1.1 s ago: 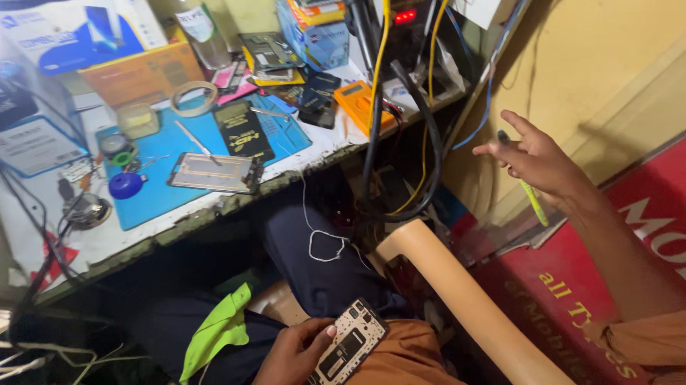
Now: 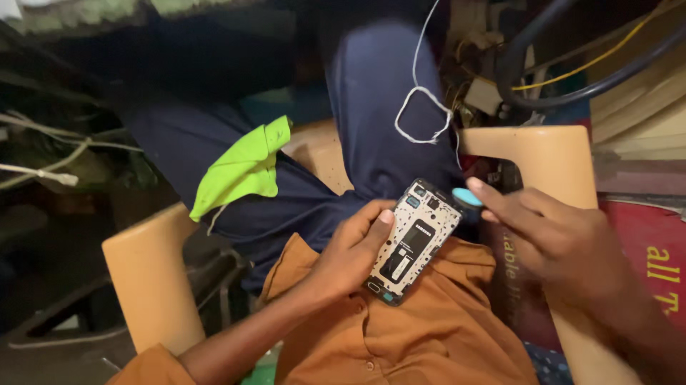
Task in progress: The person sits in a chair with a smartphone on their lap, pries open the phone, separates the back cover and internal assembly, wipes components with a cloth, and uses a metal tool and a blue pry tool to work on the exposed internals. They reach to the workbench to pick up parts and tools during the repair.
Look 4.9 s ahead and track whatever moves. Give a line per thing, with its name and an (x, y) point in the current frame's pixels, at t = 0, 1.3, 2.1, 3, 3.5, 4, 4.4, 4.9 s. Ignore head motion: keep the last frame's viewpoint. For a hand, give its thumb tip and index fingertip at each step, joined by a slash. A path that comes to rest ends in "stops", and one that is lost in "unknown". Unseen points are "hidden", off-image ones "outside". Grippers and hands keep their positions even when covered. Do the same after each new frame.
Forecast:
blue and green toothbrush: (504, 216) (492, 236) (479, 245) (492, 241) (487, 241) (475, 237) (510, 233) (494, 244)
left hand: (390, 214)/(406, 214) (403, 221)/(411, 207) (400, 221)/(411, 209) (401, 223)/(409, 209) (399, 222)/(406, 206) (397, 221)/(404, 208) (399, 223)/(409, 212) (398, 227)/(410, 217)
right hand: (510, 226)/(485, 183) (480, 259)/(450, 207) (466, 257)/(437, 212) (473, 265)/(440, 213) (470, 255)/(438, 209) (458, 252)/(434, 210) (505, 235)/(501, 192) (513, 261)/(478, 215)

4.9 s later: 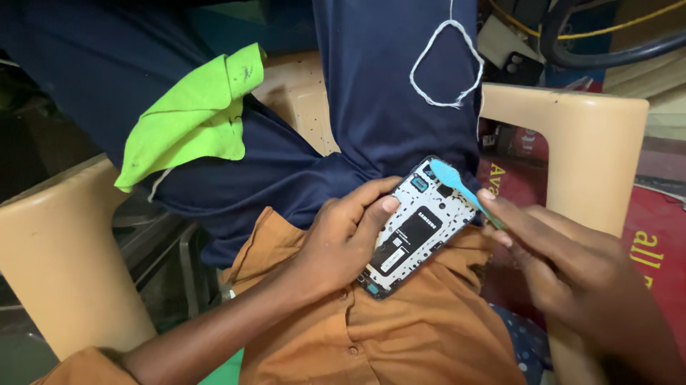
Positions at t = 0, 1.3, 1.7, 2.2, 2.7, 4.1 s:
blue and green toothbrush: (501, 227) (488, 235) (488, 233) (480, 224) (481, 224) (486, 228)
left hand: (394, 199)/(406, 185) (406, 215)/(401, 175) (408, 210)/(402, 172) (401, 215)/(404, 186) (404, 213)/(400, 176) (404, 214)/(405, 177)
right hand: (517, 246)/(489, 192) (474, 258)/(445, 195) (471, 257)/(443, 195) (472, 253)/(442, 197) (471, 253)/(438, 197) (481, 254)/(452, 202)

